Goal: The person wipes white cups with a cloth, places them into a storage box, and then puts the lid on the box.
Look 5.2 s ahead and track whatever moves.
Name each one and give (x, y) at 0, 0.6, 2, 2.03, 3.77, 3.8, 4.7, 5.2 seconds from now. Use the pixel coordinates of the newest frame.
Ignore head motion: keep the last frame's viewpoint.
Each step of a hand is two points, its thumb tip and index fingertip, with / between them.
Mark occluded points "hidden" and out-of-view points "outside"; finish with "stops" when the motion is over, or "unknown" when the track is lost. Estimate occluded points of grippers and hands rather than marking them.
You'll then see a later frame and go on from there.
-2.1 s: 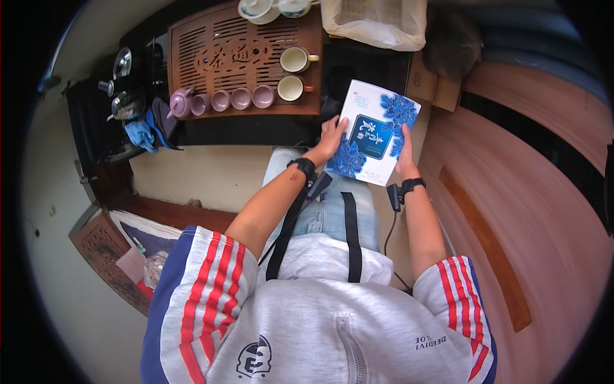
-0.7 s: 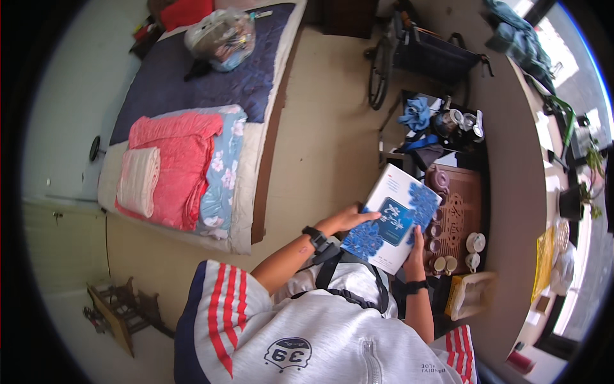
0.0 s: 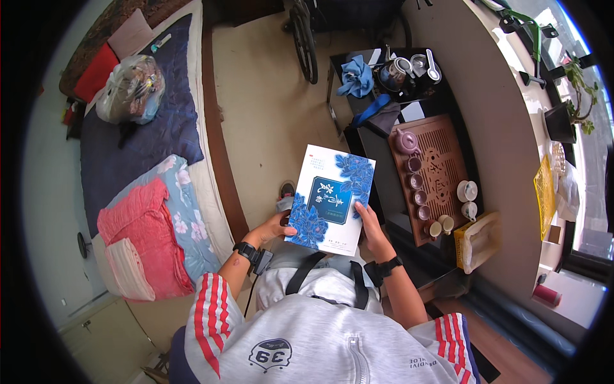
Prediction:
white box with blue floral pattern: (330, 200) (322, 157) (370, 147) (370, 144) (396, 131) (395, 131) (413, 111) (426, 108)
left hand: (295, 233)/(300, 214) (294, 167)/(297, 165) unknown
right hand: (355, 204)/(350, 199) (338, 160)/(329, 167) (373, 159)/(385, 156) (371, 160)/(384, 156) (405, 145)/(417, 143) (401, 145)/(413, 144) (417, 127)/(427, 119) (437, 124)/(441, 115)

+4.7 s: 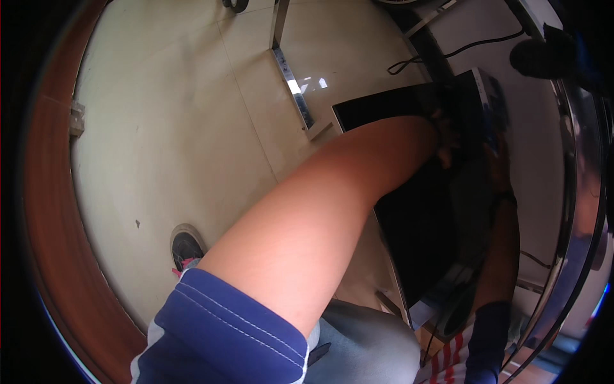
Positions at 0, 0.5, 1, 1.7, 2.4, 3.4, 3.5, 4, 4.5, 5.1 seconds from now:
left hand: (443, 167)/(458, 147) (458, 148)/(462, 129) (482, 142)/(480, 114) (465, 155)/(466, 132) (456, 164)/(459, 140) (432, 166)/(451, 129) (428, 160)/(449, 125) (414, 151)/(436, 134) (399, 162)/(417, 151) (407, 367)/(413, 357)
right hand: (486, 142)/(495, 128) (499, 138)/(506, 123) (499, 141)/(506, 126) (496, 133)/(506, 119) (497, 149)/(500, 144) (423, 201)/(430, 196) (413, 219)/(422, 211) (302, 370)/(302, 370) outside outside

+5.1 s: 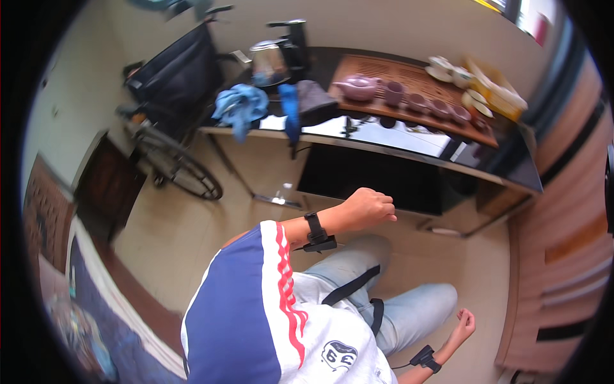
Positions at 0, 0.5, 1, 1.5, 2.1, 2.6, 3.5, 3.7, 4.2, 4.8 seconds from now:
yellow plastic lattice tray: (487, 5) (487, 5) (487, 5) (487, 5) (487, 5) (487, 5) (487, 5) (487, 5) (487, 5) outside
left hand: (391, 218)/(385, 213) (309, 167)/(305, 166) (368, 156)/(374, 131) (373, 149)/(387, 126) (375, 168)/(389, 136) (429, 243)/(427, 234) outside outside (437, 4)/(429, 1) outside
right hand: (467, 310)/(462, 311) (447, 209)/(454, 197) (434, 169)/(446, 151) (445, 173)/(457, 143) (434, 184)/(442, 162) outside (489, 35)/(486, 37) (468, 2)/(466, 2) (448, 5)/outside outside

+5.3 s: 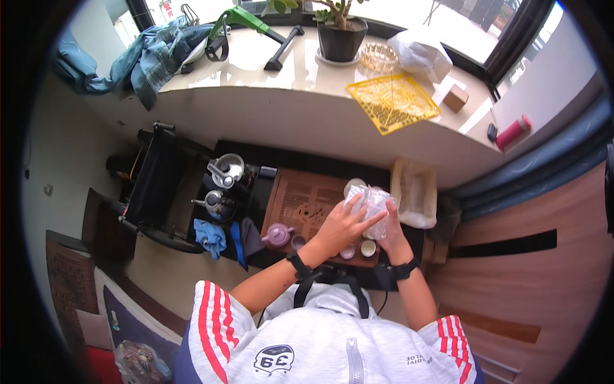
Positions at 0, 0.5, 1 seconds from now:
clear plastic container: (358, 202) (316, 279) (293, 330)
clear plastic container: (378, 212) (342, 276) (299, 322)
left hand: (361, 223)/(386, 211) (314, 292)/(310, 284) (295, 337)/(265, 324)
right hand: (389, 200)/(368, 193) (343, 270)/(334, 250) (291, 330)/(289, 311)

